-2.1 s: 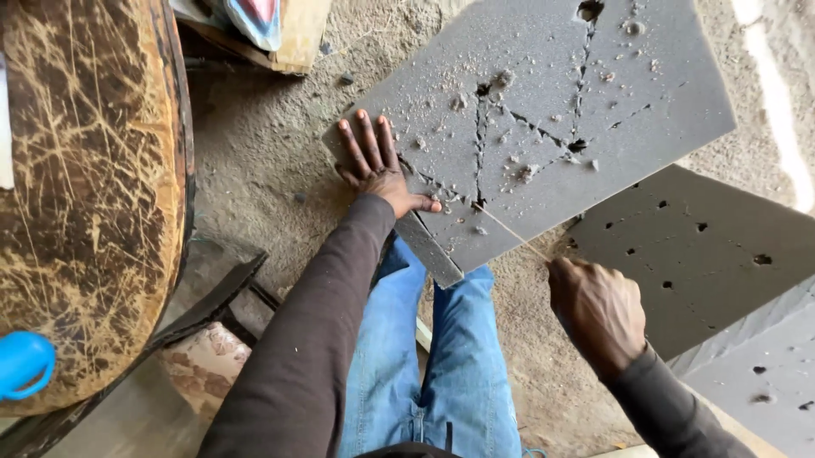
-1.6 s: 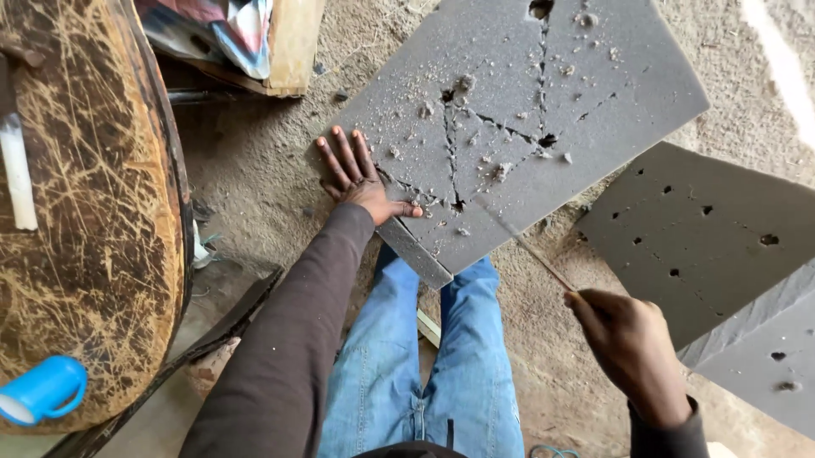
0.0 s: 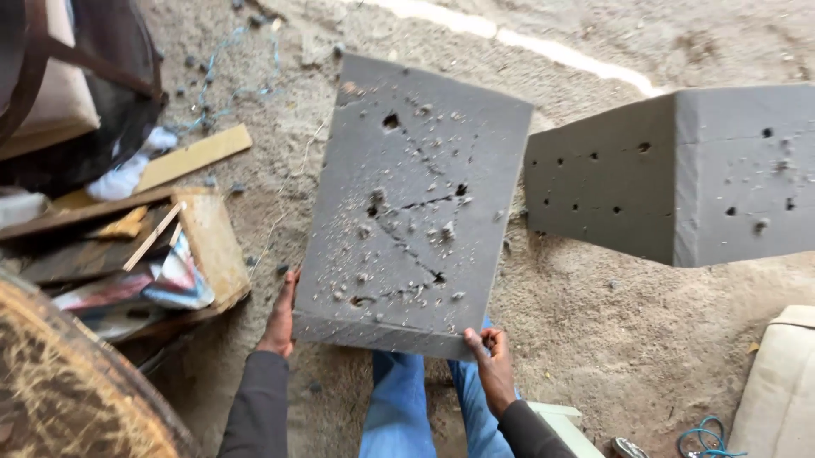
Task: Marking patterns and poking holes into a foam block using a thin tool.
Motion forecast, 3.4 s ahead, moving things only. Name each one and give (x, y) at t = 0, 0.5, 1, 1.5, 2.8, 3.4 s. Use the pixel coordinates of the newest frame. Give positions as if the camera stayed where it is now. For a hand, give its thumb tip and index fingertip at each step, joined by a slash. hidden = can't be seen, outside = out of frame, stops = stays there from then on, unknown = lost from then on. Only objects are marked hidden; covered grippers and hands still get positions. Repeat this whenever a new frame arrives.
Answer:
gray foam-covered block with zigzag cuts: (410, 210) (405, 219) (400, 216) (429, 162) (461, 97) (457, 82)
thin orange saw blade: hidden hidden hidden (551, 200) (576, 137) (570, 112)
left hand: (285, 273)/(302, 264) (299, 240)/(313, 241) (273, 278)/(294, 274) (295, 222)/(304, 212) (367, 145)/(347, 113) (360, 110)/(340, 85)
right hand: (471, 334)/(479, 337) (478, 300)/(474, 312) (472, 299)/(476, 311) (516, 236)/(506, 245) (570, 177)/(544, 189) (569, 157)/(544, 171)

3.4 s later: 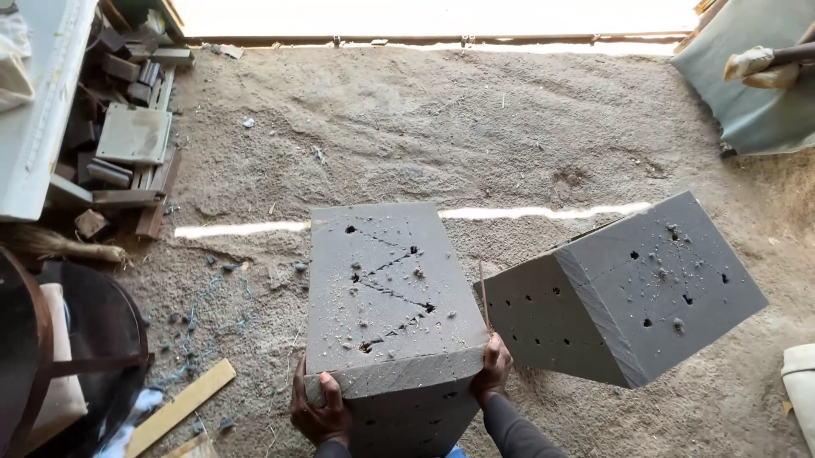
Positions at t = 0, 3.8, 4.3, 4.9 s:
gray foam-covered block with zigzag cuts: (392, 318) (352, 229) (370, 242) (380, 218)
thin orange saw blade: (485, 303) (441, 215) (442, 254) (390, 248)
left hand: (322, 376)/(303, 357) (283, 221)/(277, 211) (330, 168)/(329, 181) (336, 255)/(341, 218)
right hand: (499, 340)/(487, 352) (445, 243)/(444, 254) (419, 278)/(431, 295) (360, 282)/(386, 283)

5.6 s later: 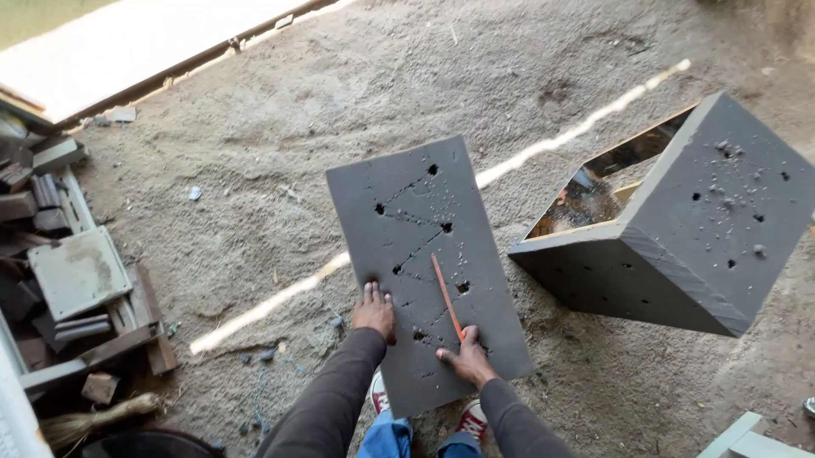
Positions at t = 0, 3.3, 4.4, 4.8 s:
gray foam-covered block with zigzag cuts: (428, 274) hidden (421, 264) (423, 254)
thin orange saw blade: (448, 300) hidden (399, 195) (388, 201)

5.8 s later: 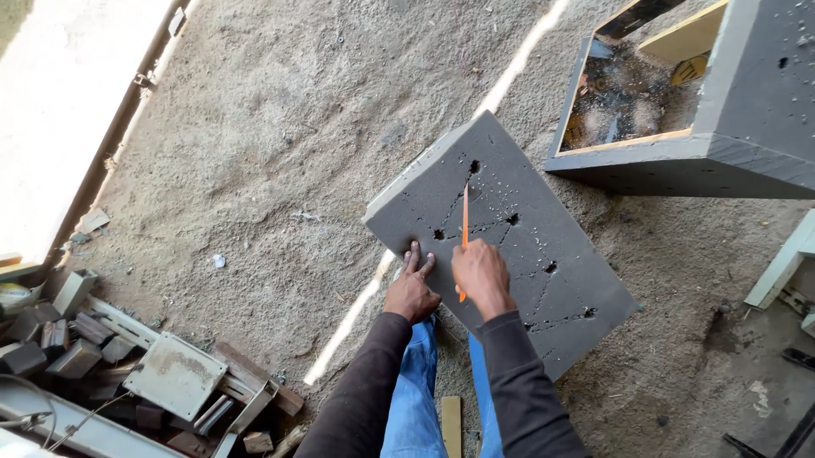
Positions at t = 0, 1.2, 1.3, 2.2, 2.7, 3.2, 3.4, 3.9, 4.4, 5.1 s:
thin orange saw blade: (465, 239) (457, 251) (452, 241) (442, 261) (439, 279) (441, 275) (436, 287) (439, 277) (488, 278) (528, 245)
right hand: (460, 254)/(456, 278) (457, 262)/(452, 290) (452, 255)/(449, 280) (442, 272)/(437, 300) (438, 288)/(432, 316) (436, 280)/(434, 306) (435, 288)/(432, 317) (437, 281)/(432, 309) (514, 325)/(509, 341) (542, 248)/(542, 249)

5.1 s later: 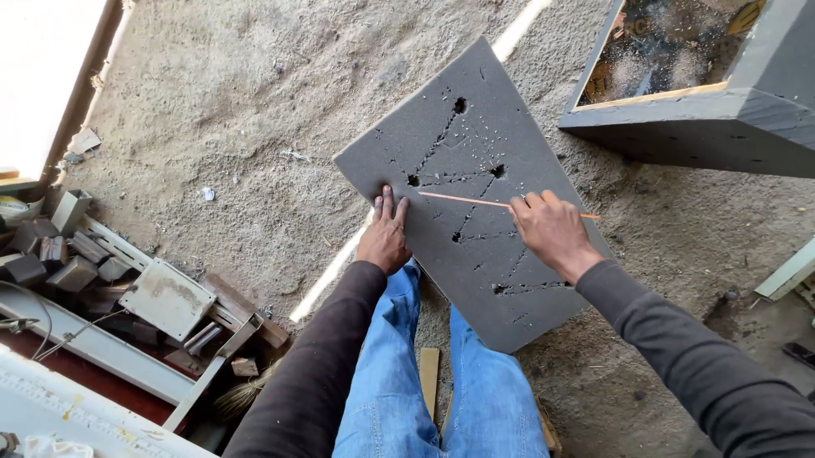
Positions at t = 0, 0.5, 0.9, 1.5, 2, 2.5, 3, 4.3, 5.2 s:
thin orange saw blade: (507, 205) (505, 188) (503, 183) (494, 189) (508, 187) (519, 186) (524, 184) (563, 175) (568, 169)
left hand: (405, 250)/(406, 200) (415, 249)/(423, 199) stops
right hand: (521, 209)/(523, 211) (520, 189)/(525, 196) (519, 183)/(521, 191) (509, 189)/(507, 195) (527, 187)/(522, 193) (534, 188)/(526, 193) (533, 179)/(526, 185) (582, 178)/(563, 180) (582, 172)/(577, 179)

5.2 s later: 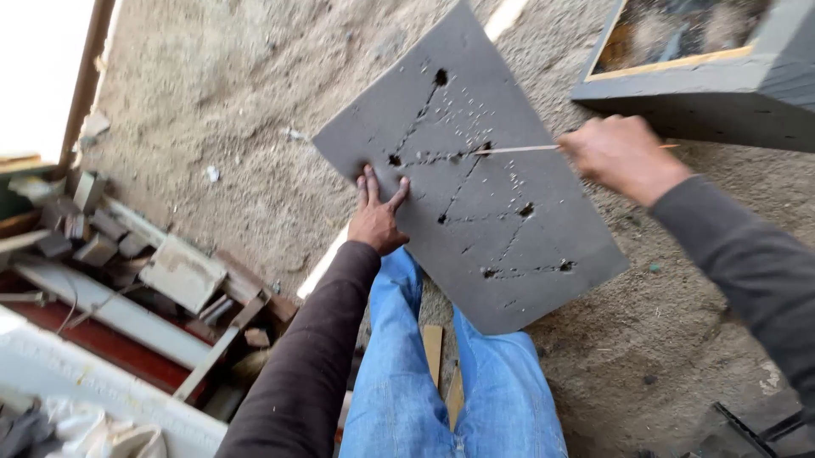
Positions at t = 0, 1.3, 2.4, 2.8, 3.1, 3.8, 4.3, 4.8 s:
gray foam-covered block with zigzag cuts: (469, 170) (464, 167) (464, 168) (464, 169) (464, 168) (466, 169) (466, 171) (472, 190)
thin orange saw blade: (560, 148) (483, 157) (483, 160) (480, 169) (495, 163) (532, 150) (522, 203) (560, 272)
right hand: (576, 151)/(571, 158) (503, 151)/(488, 153) (493, 154)/(488, 154) (490, 160)/(483, 162) (506, 156)/(497, 165) (553, 146)/(546, 161) (544, 244)/(537, 253) (579, 306)/(573, 335)

